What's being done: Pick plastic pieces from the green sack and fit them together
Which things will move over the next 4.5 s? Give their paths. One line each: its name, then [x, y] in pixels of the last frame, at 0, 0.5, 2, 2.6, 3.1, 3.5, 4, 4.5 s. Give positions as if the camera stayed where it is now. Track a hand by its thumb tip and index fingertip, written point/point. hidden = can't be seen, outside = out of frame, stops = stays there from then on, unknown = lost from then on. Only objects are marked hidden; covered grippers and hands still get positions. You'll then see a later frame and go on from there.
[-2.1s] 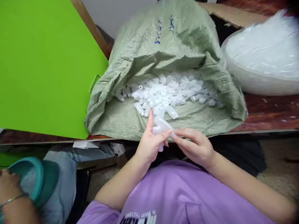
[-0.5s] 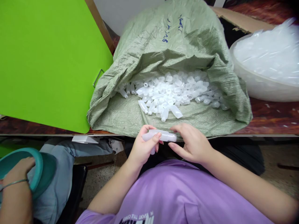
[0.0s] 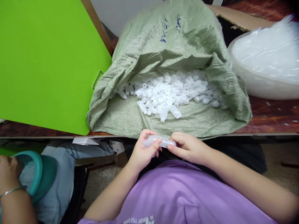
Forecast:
translucent plastic tube: hidden hidden [161, 132] [163, 134] [159, 148] hidden hidden hidden
small clear plastic cap: hidden [212, 104] [171, 137] [172, 140] hidden hidden hidden hidden
translucent plastic tube: [142, 108] [142, 108] [142, 108] [142, 108] [142, 108] [142, 108] [141, 108] [166, 134]
small clear plastic cap: hidden hidden hidden hidden hidden hidden [217, 108] [178, 136]
left hand: [161, 141]/[155, 137] [175, 149]/[174, 148] [148, 119]/[156, 124] [153, 122]/[157, 128] [165, 141]/[164, 144] [179, 165]/[178, 158] [138, 109]/[142, 106] [164, 139]/[164, 138]
right hand: [167, 150]/[174, 152] [207, 106]/[211, 103] [171, 141]/[170, 135] [168, 144]/[171, 141] [183, 132]/[181, 124] [218, 107]/[226, 103] [213, 110]/[217, 104] [177, 142]/[171, 135]

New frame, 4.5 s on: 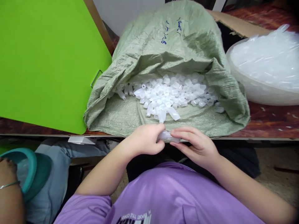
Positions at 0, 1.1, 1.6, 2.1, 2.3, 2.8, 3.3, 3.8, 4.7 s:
translucent plastic tube: [163, 136] [166, 148] [166, 150] [168, 157] [172, 159] [169, 155] hidden hidden hidden
small clear plastic cap: [175, 138] [174, 147] [174, 150] [177, 158] [179, 158] [175, 153] hidden hidden hidden
translucent plastic tube: [162, 116] [162, 116] [162, 116] [162, 116] [162, 116] [162, 116] [163, 113] [177, 128] [167, 146]
small clear plastic cap: hidden hidden hidden hidden hidden hidden hidden [192, 131] [180, 145]
left hand: [161, 141]/[161, 139] [165, 155]/[164, 154] [166, 159]/[165, 157] [167, 171]/[166, 166] [176, 168]/[170, 169] [180, 176]/[171, 160] [162, 124]/[170, 122] [173, 130]/[177, 123] [174, 140]/[163, 151]
right hand: [174, 144]/[168, 137] [173, 157]/[171, 143] [175, 154]/[174, 149] [175, 164]/[180, 161] [174, 161]/[186, 165] [181, 144]/[185, 146] [214, 111]/[220, 112] [191, 137]/[190, 129] [180, 146]/[177, 142]

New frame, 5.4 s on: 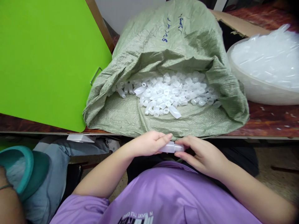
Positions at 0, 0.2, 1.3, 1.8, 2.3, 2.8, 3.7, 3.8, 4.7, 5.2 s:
translucent plastic tube: [175, 112] [175, 112] [175, 112] [175, 110] [176, 121] [179, 138] [173, 153] [173, 155] [173, 152] [173, 157]
small clear plastic cap: hidden hidden hidden [196, 110] [197, 117] [188, 141] [182, 153] [181, 154] [181, 152] [181, 158]
left hand: [175, 136]/[164, 151] [173, 137]/[165, 152] [165, 150]/[161, 145] [180, 114]/[172, 118] [171, 115]/[167, 113] [172, 145]/[174, 145] [162, 158]/[170, 161] [162, 159]/[169, 163] [176, 168]/[172, 162] [172, 169]/[169, 165]
right hand: [178, 152]/[176, 146] [177, 154]/[175, 145] [167, 113]/[169, 108] [192, 114]/[193, 105] [195, 121]/[194, 114] [194, 146]/[186, 141] [187, 157]/[175, 153] [191, 160]/[176, 160] [183, 158]/[178, 153] [176, 156]/[185, 164]

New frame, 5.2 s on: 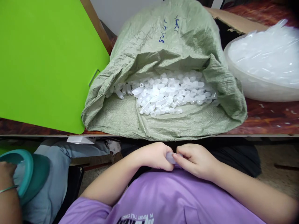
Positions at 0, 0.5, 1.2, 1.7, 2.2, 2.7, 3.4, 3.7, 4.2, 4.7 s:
small clear plastic cap: [179, 158] [179, 166] [175, 157] hidden hidden hidden hidden hidden hidden hidden
bunch of translucent plastic tubes: hidden hidden hidden hidden hidden hidden hidden hidden [163, 95] [165, 134]
small clear plastic cap: hidden hidden hidden hidden [180, 113] [180, 113] [182, 110] [184, 110] [186, 107] [175, 133]
left hand: [170, 169]/[167, 165] [170, 179]/[166, 171] [173, 170]/[166, 165] [174, 155]/[173, 152] unknown
right hand: [174, 157]/[183, 164] [173, 174]/[181, 164] [170, 156]/[179, 156] [177, 114]/[177, 111] [177, 115]/[178, 113] [177, 114]/[179, 112] [180, 111]/[183, 110] [181, 112]/[183, 110] [184, 111]/[184, 106] [185, 141]/[174, 138]

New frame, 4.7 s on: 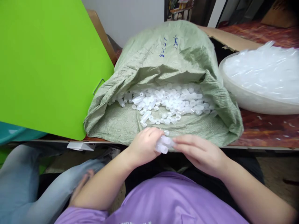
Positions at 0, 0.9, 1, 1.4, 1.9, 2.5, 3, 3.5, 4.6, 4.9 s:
bunch of translucent plastic tubes: [164, 144] [167, 167] [167, 165] [172, 166] [173, 169] [170, 156] [168, 164] [161, 159] [167, 159] [167, 163]
small clear plastic cap: [173, 144] [181, 175] [181, 173] [183, 170] [185, 169] hidden hidden hidden hidden hidden
small clear plastic cap: [166, 133] [166, 133] [166, 133] [166, 133] [166, 133] [166, 133] [166, 132] [172, 163] [180, 161] [178, 162]
left hand: [161, 146]/[163, 139] [170, 187]/[170, 169] [172, 184]/[169, 168] [175, 180]/[173, 168] [175, 178]/[176, 169] [167, 157]/[172, 154] [172, 175]/[171, 162] [169, 172]/[171, 163] [176, 172]/[175, 162] [176, 172]/[174, 162]
right hand: [184, 152]/[172, 148] [182, 182]/[176, 175] [179, 167]/[184, 177] [185, 172]/[181, 168] [185, 174]/[182, 171] [187, 162]/[184, 159] [166, 134]/[167, 130] [184, 168]/[174, 167] [182, 168]/[177, 161] [177, 164]/[177, 165]

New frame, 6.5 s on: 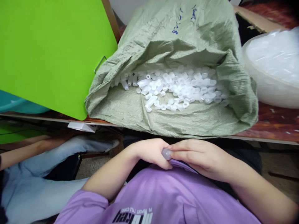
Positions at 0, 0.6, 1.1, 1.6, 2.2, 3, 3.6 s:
bunch of translucent plastic tubes: [166, 154] [165, 166] [176, 157] [171, 153] [177, 164] hidden hidden
small clear plastic cap: hidden hidden [184, 157] [176, 153] hidden hidden hidden
left hand: [171, 169]/[169, 164] [156, 190]/[157, 171] [179, 184]/[165, 167] [174, 170]/[165, 163] [177, 175]/[174, 171] [179, 151]/[176, 148] [180, 156]/[177, 154]
right hand: [182, 159]/[169, 155] [184, 180]/[166, 172] [180, 166]/[187, 161] [178, 162]/[171, 152] [177, 163]/[180, 166] [199, 143]/[193, 142] [188, 155]/[188, 149]

